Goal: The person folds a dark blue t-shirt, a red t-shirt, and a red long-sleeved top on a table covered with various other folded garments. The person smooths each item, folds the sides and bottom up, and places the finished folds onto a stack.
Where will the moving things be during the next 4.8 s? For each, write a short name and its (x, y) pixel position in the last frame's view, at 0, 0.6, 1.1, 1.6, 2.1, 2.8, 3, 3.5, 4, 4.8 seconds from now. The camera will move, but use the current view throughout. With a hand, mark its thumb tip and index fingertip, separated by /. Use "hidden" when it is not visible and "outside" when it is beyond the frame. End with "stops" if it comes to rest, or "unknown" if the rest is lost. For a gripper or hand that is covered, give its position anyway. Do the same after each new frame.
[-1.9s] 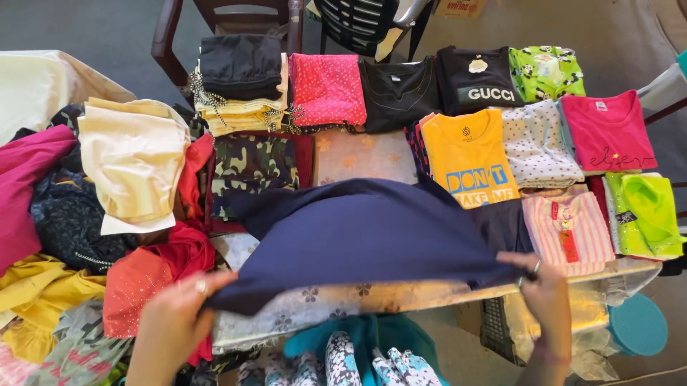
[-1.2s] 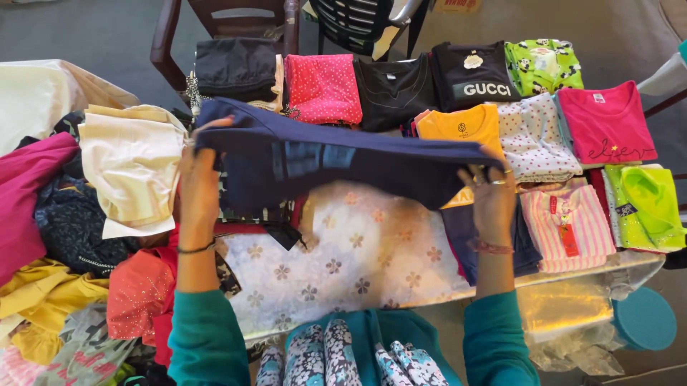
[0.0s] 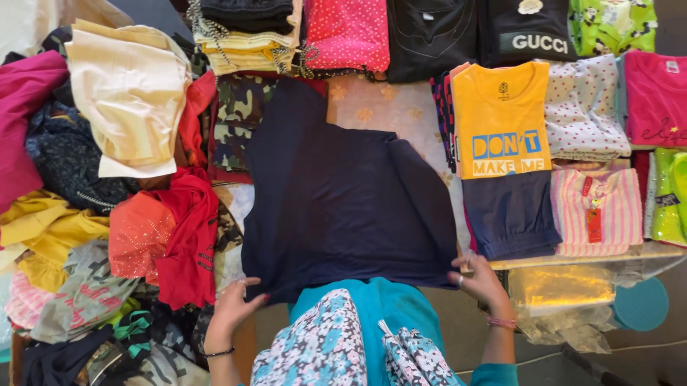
dark blue t-shirt with light blue lettering: (346, 209) (341, 205) (337, 204) (353, 206) (350, 203) (360, 215) (361, 218) (361, 194) (353, 198) (356, 207)
left hand: (262, 299)/(259, 278) (302, 243)/(281, 226) (300, 242)/(280, 227) (298, 243)/(279, 227) (270, 269)/(239, 266) (260, 309)/(250, 314) (262, 298)/(250, 295) (261, 243)/(239, 244) (244, 256)/(240, 260) (298, 255)/(290, 260)
right hand: (452, 276)/(456, 263) (407, 192)/(407, 187) (386, 211)/(387, 183) (432, 212)/(443, 195) (441, 258)/(466, 246) (467, 284)/(473, 284) (481, 274)/(487, 273) (461, 251)/(480, 243) (462, 241)/(470, 246) (451, 242)/(458, 235)

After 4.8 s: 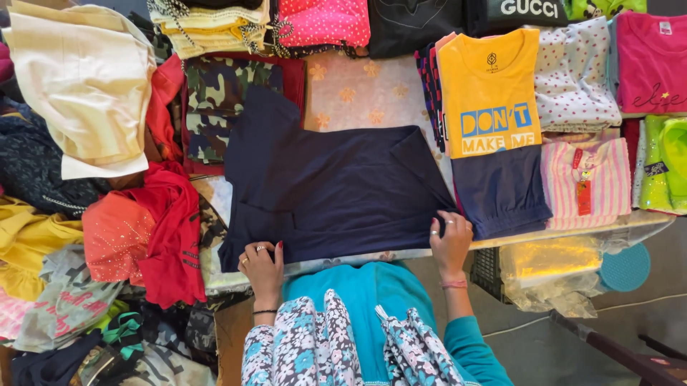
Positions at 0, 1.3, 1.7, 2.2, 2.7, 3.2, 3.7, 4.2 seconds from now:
dark blue t-shirt with light blue lettering: (338, 191) (338, 186) (336, 206) (346, 216) (344, 218) (334, 207) (346, 199) (343, 197)
left hand: (280, 244)/(272, 249) (242, 116)/(232, 111) (237, 245)/(241, 226) (260, 197)/(252, 176) (220, 195)/(214, 191) (271, 213)/(250, 194) (274, 235)/(252, 223) (228, 261)/(213, 265)
right hand: (436, 221)/(442, 214) (456, 134)/(450, 132) (449, 193)/(440, 188) (434, 178)/(426, 158) (438, 177)/(440, 167) (415, 190)/(421, 171) (435, 208)/(459, 194) (448, 181)/(465, 186)

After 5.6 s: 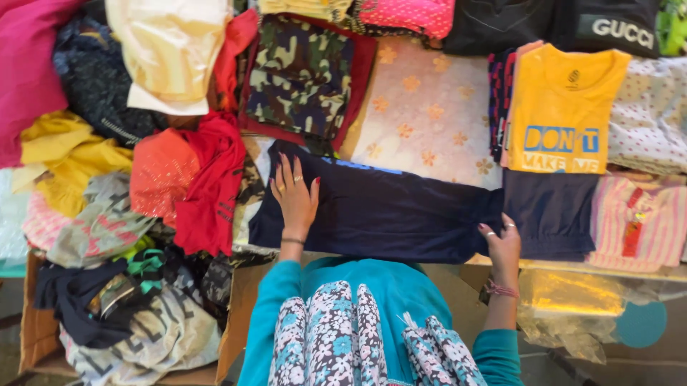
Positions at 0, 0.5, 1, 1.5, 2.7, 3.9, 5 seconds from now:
dark blue t-shirt with light blue lettering: (378, 211) (344, 207) (343, 204) (342, 200) (389, 217) (401, 214) (435, 228)
left hand: (317, 178)/(302, 157) (379, 208)/(379, 207) (346, 214)/(333, 199) (269, 223)/(243, 225) (414, 272)/(416, 258) (355, 185)/(349, 179) (408, 226)/(420, 192)
right hand: (483, 222)/(495, 211) (397, 235)/(403, 217) (383, 210)/(399, 180) (313, 178)/(309, 157) (426, 181)/(431, 166) (445, 241)/(447, 230) (466, 253)/(489, 224)

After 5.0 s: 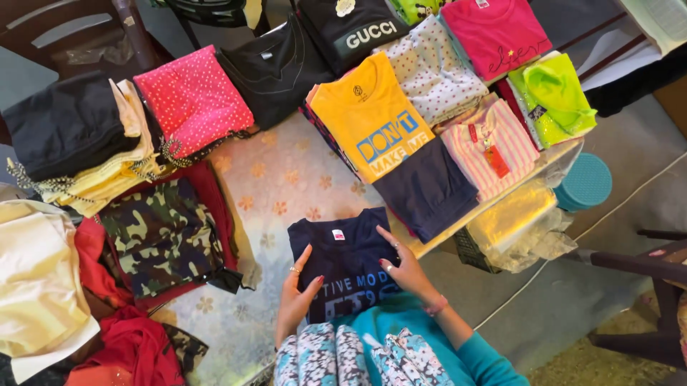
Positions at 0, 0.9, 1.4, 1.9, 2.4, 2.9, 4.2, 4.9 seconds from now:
dark blue t-shirt with light blue lettering: (346, 263) (569, 3) (517, 4) (509, 8) (501, 12) outside (454, 40) (454, 40)
red t-shirt with black print: (134, 348) hidden hidden hidden hidden hidden (154, 364) (291, 279)
left hand: (322, 280)/(311, 248) (514, 57)/(499, 20) (461, 50)/(418, 43) (428, 36)/(426, 37) (424, 34)/(422, 31) (425, 75)/(421, 73) (203, 323)/(193, 325) (252, 284)/(249, 285)
right hand: (380, 263)/(378, 229) (571, 24)/outside (515, 19)/outside outside (502, 12)/(502, 9) (460, 58)/(464, 24) (361, 229)/(356, 202) (342, 261)/(336, 240)

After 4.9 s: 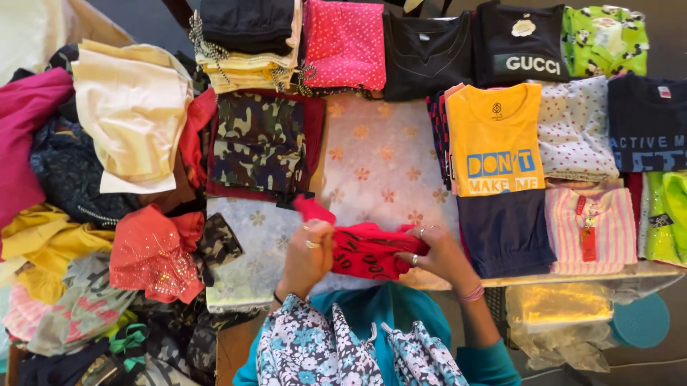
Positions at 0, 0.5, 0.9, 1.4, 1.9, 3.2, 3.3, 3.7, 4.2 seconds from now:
red t-shirt with black print: (365, 247) (388, 209) (387, 228) (340, 268) (350, 186) (354, 199) (348, 199) (351, 217) (357, 229)
left hand: (330, 232)/(329, 231) (313, 221)/(312, 211) (337, 210)/(333, 202) (201, 277)/(209, 265) (262, 136)/(246, 116) (265, 278)/(263, 277) (250, 281)/(250, 281) (250, 300)/(244, 301) (260, 244)/(247, 235)
right hand: (401, 257)/(406, 237) (471, 216)/(475, 211) (462, 267)/(466, 255) (511, 345)/(495, 322) (481, 170)/(487, 162) (461, 255)/(473, 248) (459, 258)/(472, 250) (465, 274)/(477, 268) (456, 245)/(465, 235)

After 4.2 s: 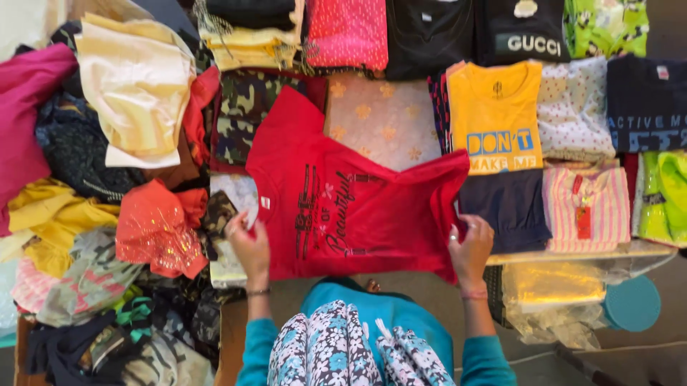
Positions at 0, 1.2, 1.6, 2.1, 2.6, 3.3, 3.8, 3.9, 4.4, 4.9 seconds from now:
red t-shirt with black print: (354, 209) (336, 89) (347, 165) (349, 189) (348, 197) (353, 179) (351, 182) (351, 187) (357, 194) (357, 203)
left hand: (258, 221)/(245, 213) (187, 42)/(188, 32) (250, 233)/(253, 227) (261, 271)/(263, 259) (255, 283)/(251, 270) (259, 230)/(255, 224) (239, 220)/(242, 218) (241, 224)/(242, 223) (259, 237)/(241, 225) (299, 249)/(277, 230)
right hand: (454, 227)/(463, 217) (544, 101)/(547, 90) (469, 234)/(461, 224) (454, 263)/(449, 251) (453, 269)/(453, 262) (451, 221)/(464, 208) (464, 210)/(460, 205) (464, 215)/(466, 208) (459, 242)/(475, 227) (457, 250)/(471, 245)

